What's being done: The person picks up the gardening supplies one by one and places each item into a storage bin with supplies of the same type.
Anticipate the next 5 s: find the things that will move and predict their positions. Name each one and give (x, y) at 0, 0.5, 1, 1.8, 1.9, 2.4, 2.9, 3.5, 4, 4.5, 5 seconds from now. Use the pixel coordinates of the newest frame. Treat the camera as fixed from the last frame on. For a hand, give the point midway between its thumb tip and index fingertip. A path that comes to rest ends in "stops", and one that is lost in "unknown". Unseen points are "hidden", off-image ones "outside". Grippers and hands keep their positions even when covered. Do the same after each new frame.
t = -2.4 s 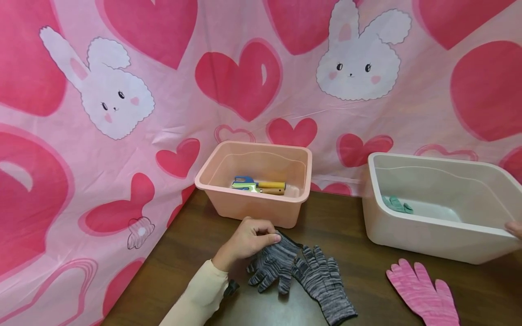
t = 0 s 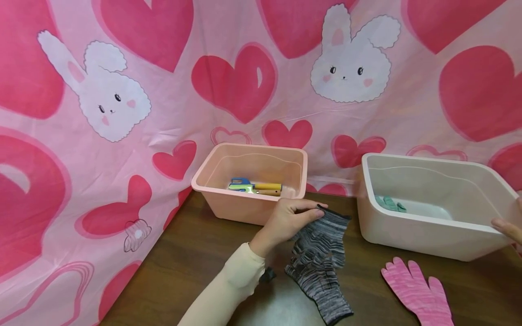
gray knit glove: (321, 237) (341, 223) (363, 208) (387, 187) (392, 183) (403, 178) (405, 174) (401, 175) (403, 174) (383, 196) (383, 196)
left hand: (326, 213) (343, 200) (363, 183) (382, 163) (386, 157) (396, 147) (395, 145) (391, 147) (394, 145) (383, 137) (378, 143)

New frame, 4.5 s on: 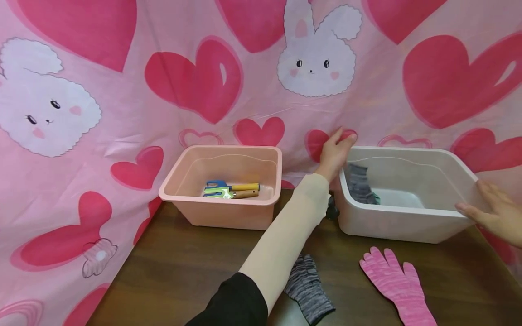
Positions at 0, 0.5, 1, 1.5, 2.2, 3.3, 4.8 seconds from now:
gray knit glove: (307, 286) (307, 286) (307, 286) (307, 286) (307, 286) (298, 304) (305, 302)
left hand: (353, 130) (349, 137) (360, 167) (354, 209) (329, 297) (320, 305) (337, 290)

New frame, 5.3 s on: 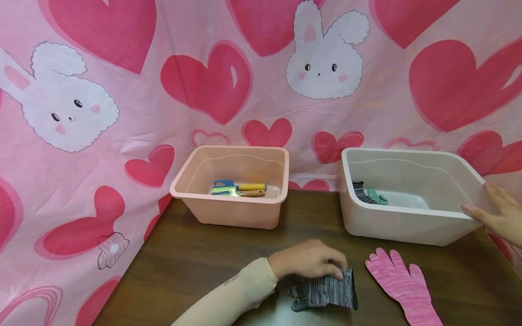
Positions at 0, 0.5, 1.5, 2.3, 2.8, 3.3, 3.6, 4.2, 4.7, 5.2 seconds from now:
gray knit glove: (321, 290) (332, 275) (336, 244) (332, 218) (337, 203) (342, 190) (346, 184) (352, 173) (357, 162) (363, 156)
left hand: (346, 279) (349, 264) (342, 229) (335, 199) (337, 183) (336, 172) (339, 168) (343, 156) (347, 145) (354, 138)

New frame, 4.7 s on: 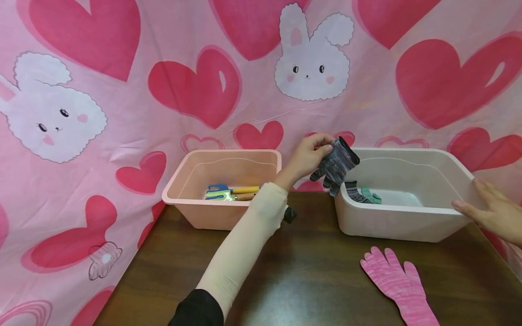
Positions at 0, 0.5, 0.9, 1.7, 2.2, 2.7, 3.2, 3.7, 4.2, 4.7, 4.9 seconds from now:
gray knit glove: (335, 165) (339, 160) (340, 158) (351, 160) (364, 160) (365, 197) stops
left hand: (337, 145) (343, 138) (347, 135) (367, 133) (378, 135) (387, 137) (389, 158) (427, 208) (435, 271) (417, 310) (407, 320)

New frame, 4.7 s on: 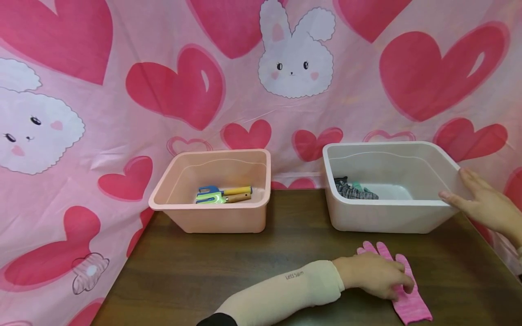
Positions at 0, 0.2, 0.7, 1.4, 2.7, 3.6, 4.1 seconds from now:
pink knit glove: (400, 281) (400, 281) (395, 276) (396, 277) (409, 279) (404, 259) (397, 244)
left hand: (407, 303) (399, 313) (409, 310) (411, 307) (414, 283) (408, 259) (401, 242)

